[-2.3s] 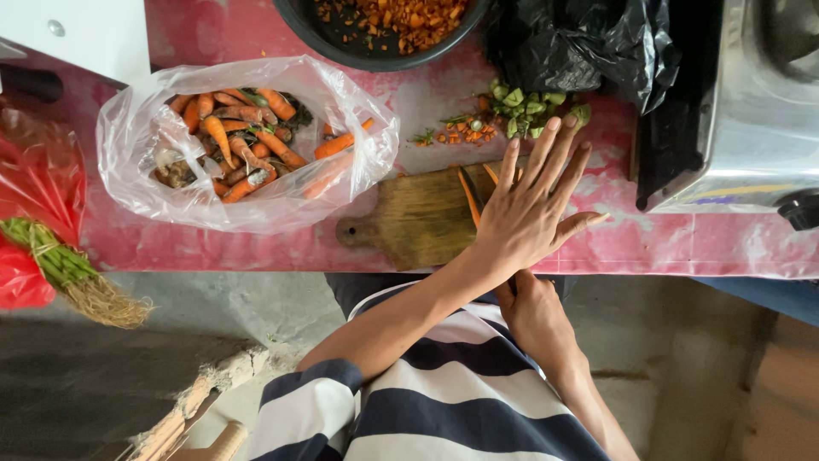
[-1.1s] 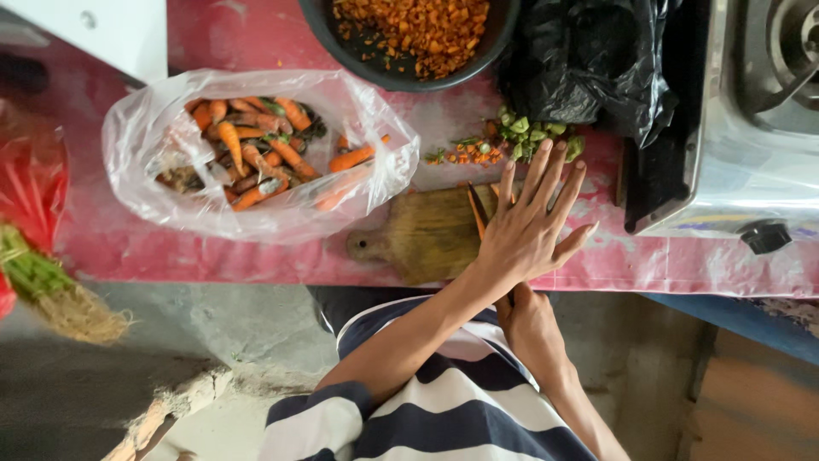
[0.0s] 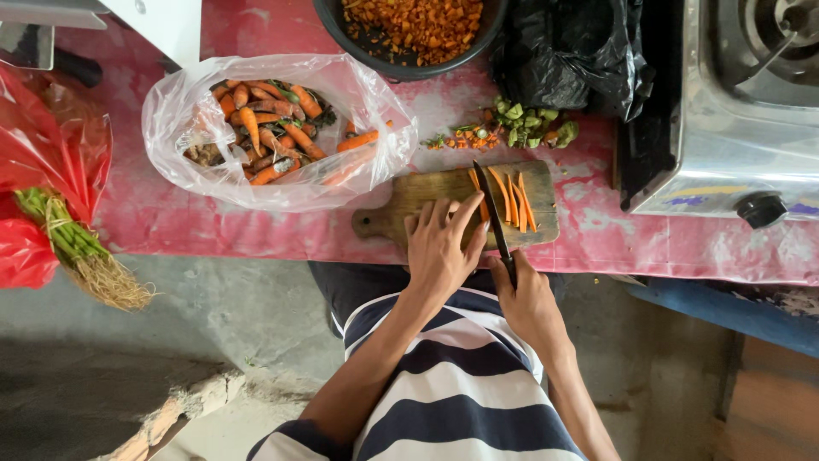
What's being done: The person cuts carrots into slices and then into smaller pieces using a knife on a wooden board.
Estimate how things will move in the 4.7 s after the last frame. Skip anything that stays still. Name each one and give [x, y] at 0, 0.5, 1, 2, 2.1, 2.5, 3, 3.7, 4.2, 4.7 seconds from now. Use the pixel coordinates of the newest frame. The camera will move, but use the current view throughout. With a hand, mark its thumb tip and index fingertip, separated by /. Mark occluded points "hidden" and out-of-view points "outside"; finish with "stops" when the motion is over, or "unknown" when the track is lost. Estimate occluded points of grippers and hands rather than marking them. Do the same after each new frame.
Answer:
black-handled kitchen knife: [495, 224] [493, 225] [496, 228] [492, 225] [492, 223] [492, 222] [493, 220] [551, 224] [484, 231] [520, 226]
bunch of carrot strips: [481, 202] [478, 198] [477, 198] [476, 196] [475, 196] [474, 200] [473, 221] [451, 195] [458, 197] [455, 201]
left hand: [484, 227]/[479, 192] [481, 228]/[481, 203] [480, 227]/[479, 207] [484, 225]/[478, 198] [484, 225]/[478, 198] [481, 231]/[472, 196] [472, 230]/[459, 215] [459, 199]/[446, 191] [476, 208]/[456, 175] [471, 218]/[462, 193]
right hand: [496, 263]/[503, 265] [496, 262]/[501, 267] [496, 270]/[502, 289] [494, 265]/[501, 261] [495, 264]/[502, 260] [494, 263]/[501, 259] [495, 261]/[503, 266] [541, 258]/[542, 278] [478, 280]/[478, 270] [516, 263]/[515, 282]

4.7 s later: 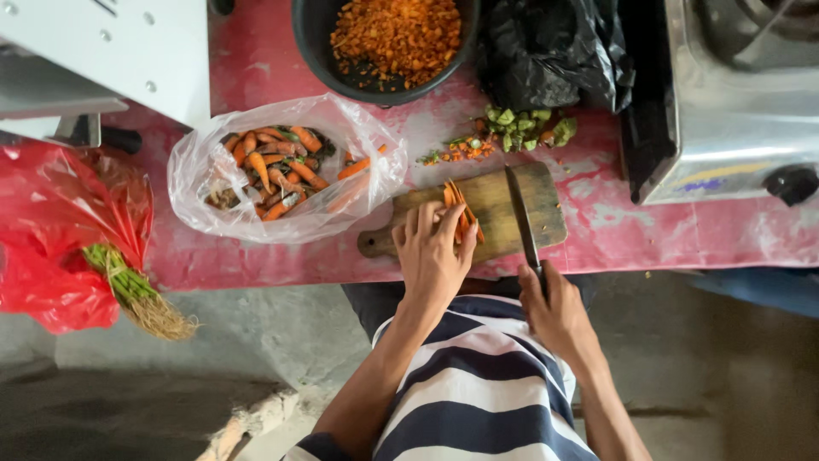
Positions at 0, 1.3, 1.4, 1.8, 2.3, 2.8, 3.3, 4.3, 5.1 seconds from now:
black-handled kitchen knife: [526, 230] [533, 247] [533, 249] [533, 253] [542, 241] [532, 230] [588, 287] [542, 236] [529, 254]
bunch of carrot strips: [459, 211] [475, 209] [475, 209] [477, 208] [483, 207] [457, 199] [502, 243] [449, 227] [470, 240]
left hand: [473, 227]/[462, 204] [488, 222]/[489, 210] [488, 224]/[490, 211] [489, 225]/[493, 212] [490, 225]/[494, 215] [488, 232]/[496, 218] [527, 293]/[530, 289] [494, 262]/[496, 253] [504, 266]/[506, 258]
right hand: [524, 268]/[528, 287] [540, 295]/[538, 290] [539, 297]/[538, 293] [539, 296]/[540, 289] [543, 286]/[541, 294] [540, 270]/[548, 284] [582, 314]/[583, 305] [542, 278]/[546, 267] [535, 297]/[545, 293]

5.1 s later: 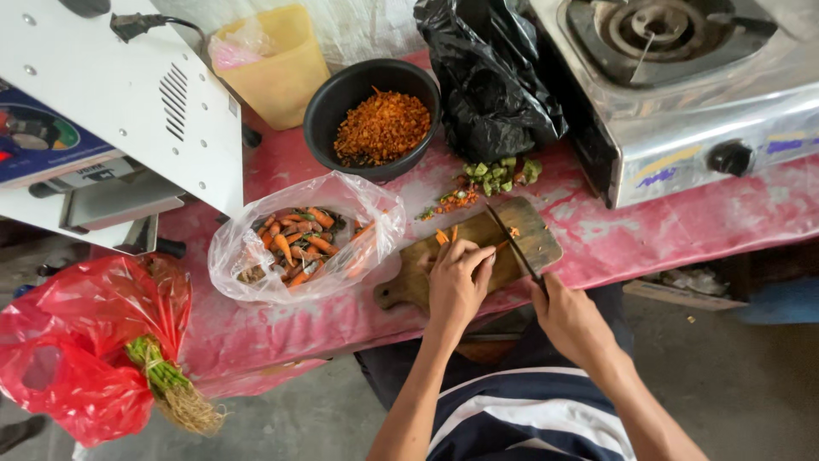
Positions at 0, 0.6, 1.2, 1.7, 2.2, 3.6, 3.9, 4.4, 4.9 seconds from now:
black-handled kitchen knife: [518, 252] [508, 243] [501, 245] [504, 254] [495, 249] [492, 247] [486, 245] [503, 247] [495, 252]
left hand: [493, 259]/[492, 252] [486, 249]/[487, 241] [476, 246]/[481, 239] [477, 248]/[479, 234] [477, 247]/[482, 235] [475, 246]/[474, 239] [470, 240]/[467, 237] [474, 244]/[469, 235] [472, 248]/[472, 236]
right hand: [536, 289]/[546, 287] [522, 279]/[533, 274] [514, 282]/[526, 266] [511, 288]/[518, 268] [507, 287]/[510, 245] [506, 289]/[505, 251] [499, 289]/[498, 250] [518, 289]/[523, 258] [509, 294]/[508, 259]

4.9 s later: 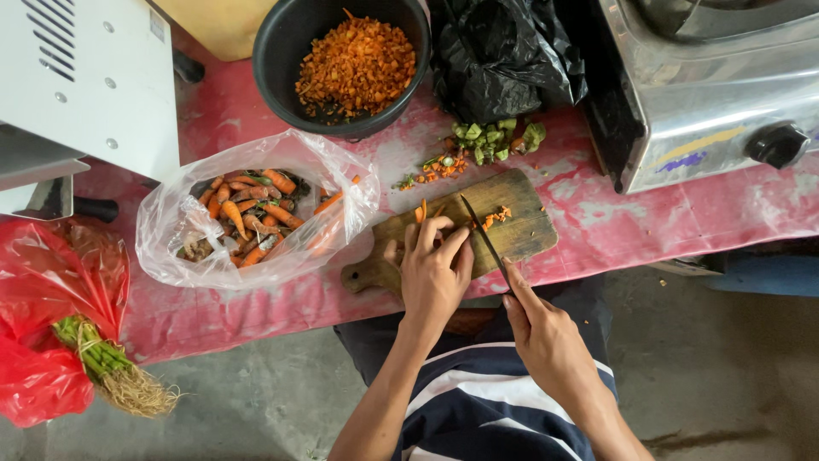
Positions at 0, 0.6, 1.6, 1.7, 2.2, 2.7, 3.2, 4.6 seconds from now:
black-handled kitchen knife: [493, 251] [494, 249] [498, 262] [508, 255] [513, 255] [515, 252] [519, 255] [503, 245]
bunch of carrot strips: [443, 232] [441, 231] [436, 241] [436, 241] [437, 247] [446, 237] [472, 235] [466, 231]
left hand: [467, 245]/[468, 231] [467, 241]/[462, 215] [456, 247]/[438, 233] [457, 249]/[441, 236] [457, 262]/[463, 243] [469, 258]/[490, 229] [473, 245]/[470, 234] [468, 243]/[468, 231]
right hand: [506, 302]/[508, 260] [508, 290]/[506, 252] [519, 308]/[520, 273] [521, 301]/[523, 269] [530, 304]/[530, 267] [531, 301]/[531, 264] [536, 309]/[545, 274] [517, 293]/[520, 261]

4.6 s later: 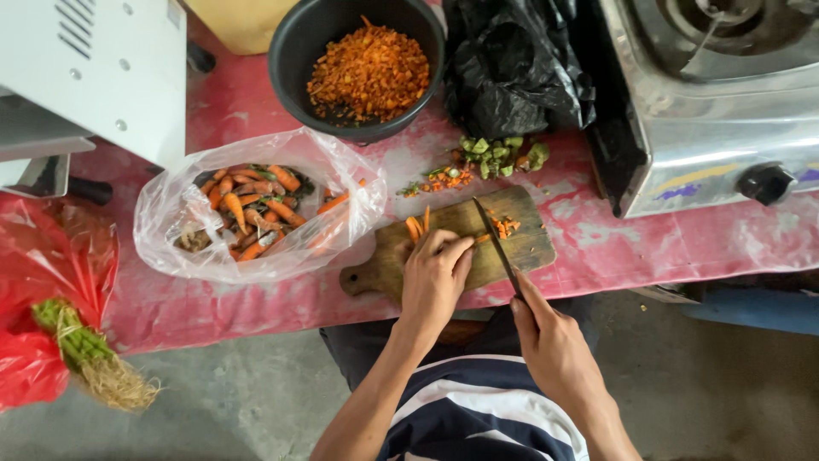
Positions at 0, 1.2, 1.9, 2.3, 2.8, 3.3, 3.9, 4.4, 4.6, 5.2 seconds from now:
right hand: [515, 304]/[518, 273] [510, 299]/[515, 263] [510, 298]/[513, 264] [507, 290]/[508, 251] [506, 294]/[508, 255] [503, 296]/[504, 257] [503, 288]/[505, 252] [507, 303]/[509, 266] [503, 291]/[507, 255] [503, 291]/[506, 255]

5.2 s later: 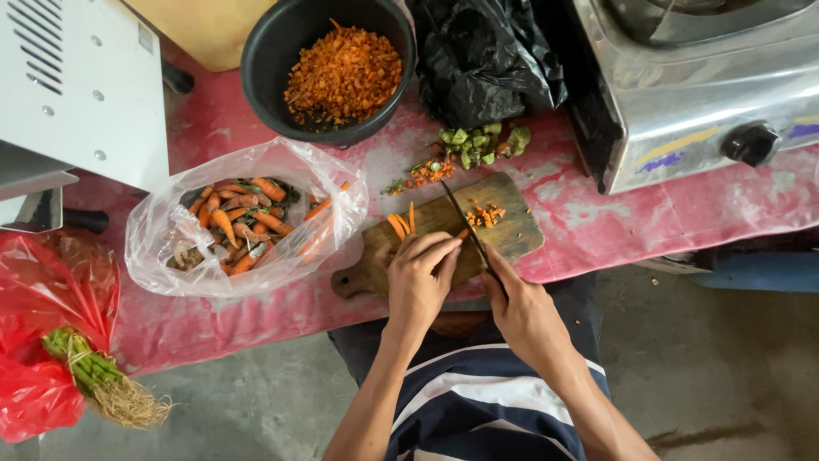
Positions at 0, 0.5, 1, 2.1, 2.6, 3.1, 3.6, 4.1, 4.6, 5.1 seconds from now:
right hand: [487, 276]/[487, 240] [490, 287]/[491, 249] [500, 291]/[503, 258] [486, 279]/[489, 240] [492, 289]/[494, 251] [487, 289]/[489, 251] [493, 289]/[495, 254] [484, 280]/[484, 242] [493, 292]/[493, 253] [484, 285]/[485, 246]

